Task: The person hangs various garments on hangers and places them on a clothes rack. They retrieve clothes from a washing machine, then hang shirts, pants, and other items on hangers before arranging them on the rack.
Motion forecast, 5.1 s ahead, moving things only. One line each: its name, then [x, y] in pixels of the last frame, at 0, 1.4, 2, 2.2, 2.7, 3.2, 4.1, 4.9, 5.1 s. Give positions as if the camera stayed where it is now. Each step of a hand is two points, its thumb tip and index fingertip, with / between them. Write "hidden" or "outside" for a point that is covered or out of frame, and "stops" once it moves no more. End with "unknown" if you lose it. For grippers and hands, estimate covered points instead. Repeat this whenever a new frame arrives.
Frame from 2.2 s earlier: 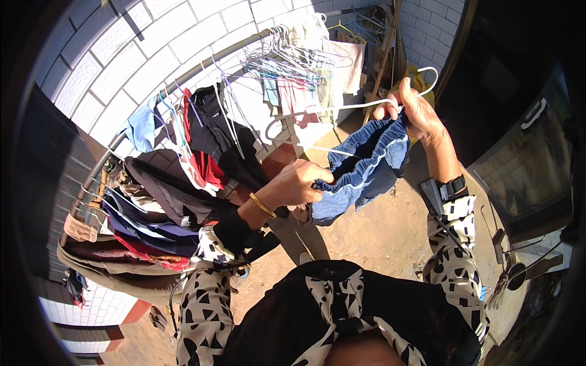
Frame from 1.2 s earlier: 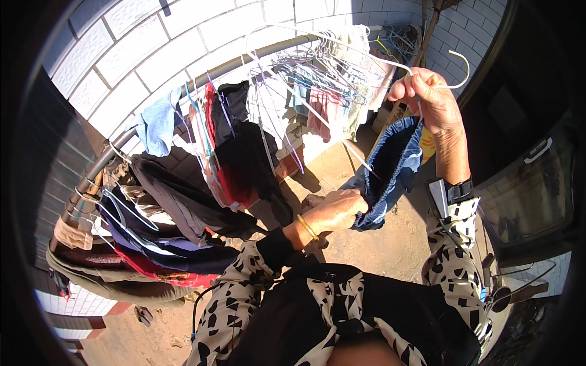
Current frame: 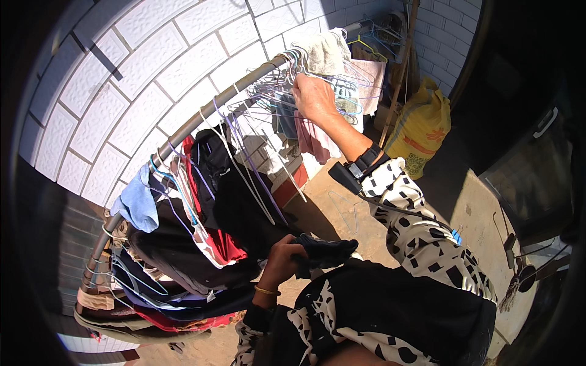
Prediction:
blue denim pants: [325, 251] [329, 252] [341, 257] [340, 267] [341, 270] [345, 253] [383, 281] [421, 275] [417, 275]
white clothes hanger: [282, 124] [285, 136] hidden hidden hidden hidden hidden hidden hidden
white clothes hanger: hidden [296, 87] [307, 99] [316, 79] [365, 123] [347, 292] [394, 281] [434, 284] [419, 288]
left hand: [303, 260]/[306, 256] [308, 261]/[312, 258] [315, 260]/[322, 258] [314, 268]/[321, 267] [311, 269]/[319, 267] [319, 255]/[342, 233] [376, 268]/[379, 261] [405, 272]/[410, 265] [413, 271]/[419, 261]
right hand: [290, 95]/[295, 93] [294, 86]/[297, 84] [321, 113]/[326, 113] [335, 92]/[328, 95] [421, 71]/[412, 79] [360, 264]/[356, 281] [400, 266]/[401, 271] [449, 259]/[445, 264] [428, 266]/[427, 275]

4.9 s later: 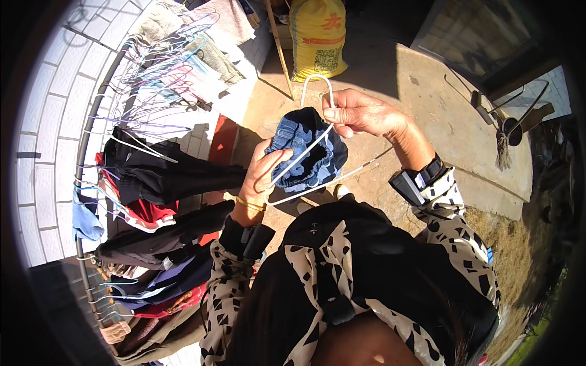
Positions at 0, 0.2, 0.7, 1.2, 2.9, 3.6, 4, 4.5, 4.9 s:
blue denim pants: [307, 148] [306, 153] [302, 149] [298, 148] [299, 103] [288, 122] [304, 125] [301, 105] [298, 115]
white clothes hanger: [325, 151] [320, 166] [319, 168] [314, 170] [269, 67] [290, 87] [293, 98] [283, 78] [287, 97]
pinkish-brown pants: hidden hidden hidden hidden [279, 168] [271, 174] [252, 171] [277, 162] [284, 190]
left hand: [289, 154]/[295, 145] [292, 148]/[300, 135] [293, 139]/[299, 127] [287, 140]/[292, 124] [277, 137]/[264, 102] [224, 119]/[221, 117] [255, 133]/[231, 104] [249, 101]/[234, 103] [247, 130]/[236, 136]
right hand: [320, 111]/[329, 122] [312, 135]/[325, 147] [316, 131]/[328, 146] [312, 135]/[321, 149] [287, 36]/[293, 43] [292, 78]/[300, 74] [293, 88]/[300, 85] [318, 95]/[288, 49] [360, 89]/[343, 38]

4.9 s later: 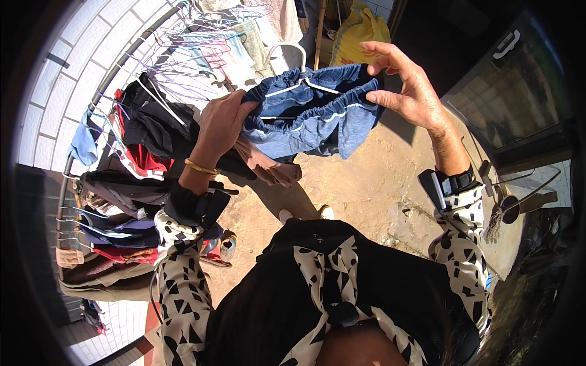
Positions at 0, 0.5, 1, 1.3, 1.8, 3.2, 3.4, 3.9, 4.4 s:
blue denim pants: [309, 114] [287, 216] [216, 247] [192, 239] [132, 208] [129, 179] stops
white clothes hanger: [304, 91] [268, 212] [168, 239] [142, 227] [88, 189] [97, 169] stops
pinkish-brown pants: [270, 167] [214, 255] [170, 303] [162, 290] [151, 268] [163, 258] [181, 256] [265, 155] [327, 94]
dark gray garment on a hanger: [124, 190] [124, 190] [124, 190] [120, 190] [140, 212] [124, 203] stops
left hand: [260, 103]/[249, 105] [187, 212]/[184, 199] [141, 269]/[139, 262] [119, 233]/[111, 213] [115, 247]/[110, 239] [148, 273]/[147, 267] [177, 247]/[174, 226] [234, 141]/[245, 130] [275, 107]/[275, 94]
right hand: [366, 101]/[365, 54] [309, 267]/[291, 244] [191, 296]/[177, 272] [159, 285]/[149, 268] [92, 226]/[90, 221] [138, 234]/[139, 233] [141, 238]/[144, 230] [304, 147]/[309, 146] [350, 32]/[349, 42]

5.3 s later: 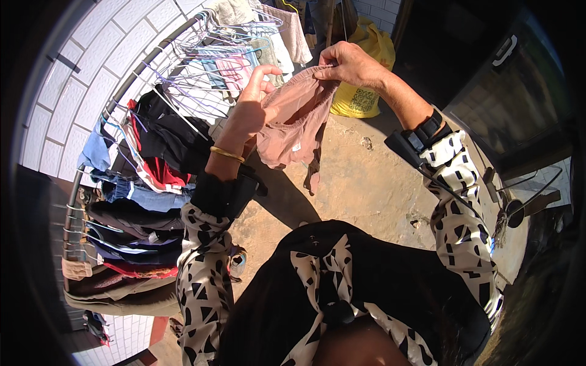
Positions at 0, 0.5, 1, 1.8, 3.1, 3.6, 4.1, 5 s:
pinkish-brown pants: [295, 121] [287, 141] [270, 152] [249, 165] [247, 166] [262, 169] [289, 136] [268, 119]
thin pale wire hanger: hidden hidden hidden [212, 62] [210, 45] [298, 54] [308, 43] [265, 74]
left hand: [272, 110]/[277, 79] [226, 142]/[249, 127] [230, 172]/[227, 163] [240, 171]/[238, 164] [233, 174]/[232, 167] [245, 160]/[246, 154] [263, 115]/[265, 107] [200, 115]/[189, 113]
right hand: [317, 80]/[325, 76] [281, 114]/[292, 113] [262, 118]/[276, 116] [191, 56]/[198, 59] [197, 43]/[198, 38] [295, 41]/[303, 47] [316, 26]/[305, 30] [260, 61]/[258, 70]

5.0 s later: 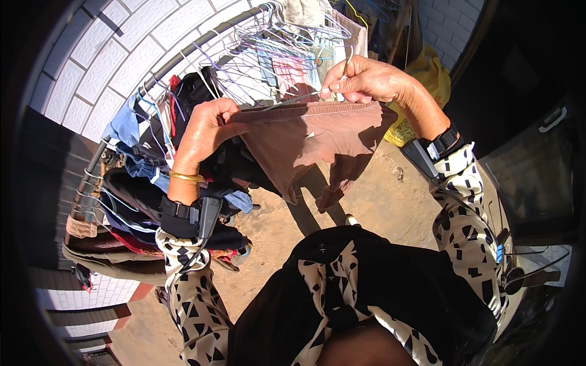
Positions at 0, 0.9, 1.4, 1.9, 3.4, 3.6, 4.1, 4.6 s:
blue denim pants: [146, 171] [146, 171] [146, 171] [169, 191] [153, 180] [153, 180] hidden hidden
pinkish-brown pants: [316, 142] [316, 160] [310, 198] [290, 219] [170, 147] [170, 147] hidden hidden
thin pale wire hanger: [325, 93] [307, 119] [286, 158] [250, 199] [153, 128] hidden hidden hidden
left hand: [248, 126]/[237, 121] [258, 148]/[258, 142] [247, 183]/[242, 167] [133, 169]/[127, 179] [200, 210]/[200, 208] [274, 206]/[276, 205] [396, 131]/[397, 133] [468, 89]/[468, 91]
right hand: [328, 89]/[322, 96] [332, 148]/[342, 128] [329, 186]/[324, 184] [287, 217]/[285, 217] [244, 212]/[248, 208] [315, 216]/[320, 215] [432, 147]/[430, 150] [523, 106]/[518, 103]

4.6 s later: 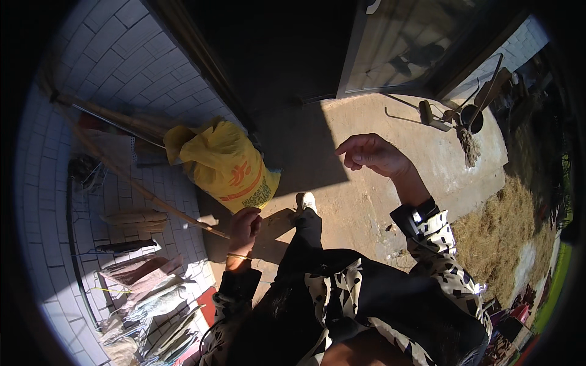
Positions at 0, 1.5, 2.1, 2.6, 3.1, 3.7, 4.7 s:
left hand: [255, 212]/[257, 211] outside outside outside outside [131, 6]/[131, 7] [109, 16]/[109, 17]
right hand: [355, 159]/[338, 154] outside outside outside outside outside [119, 4]/[119, 5]

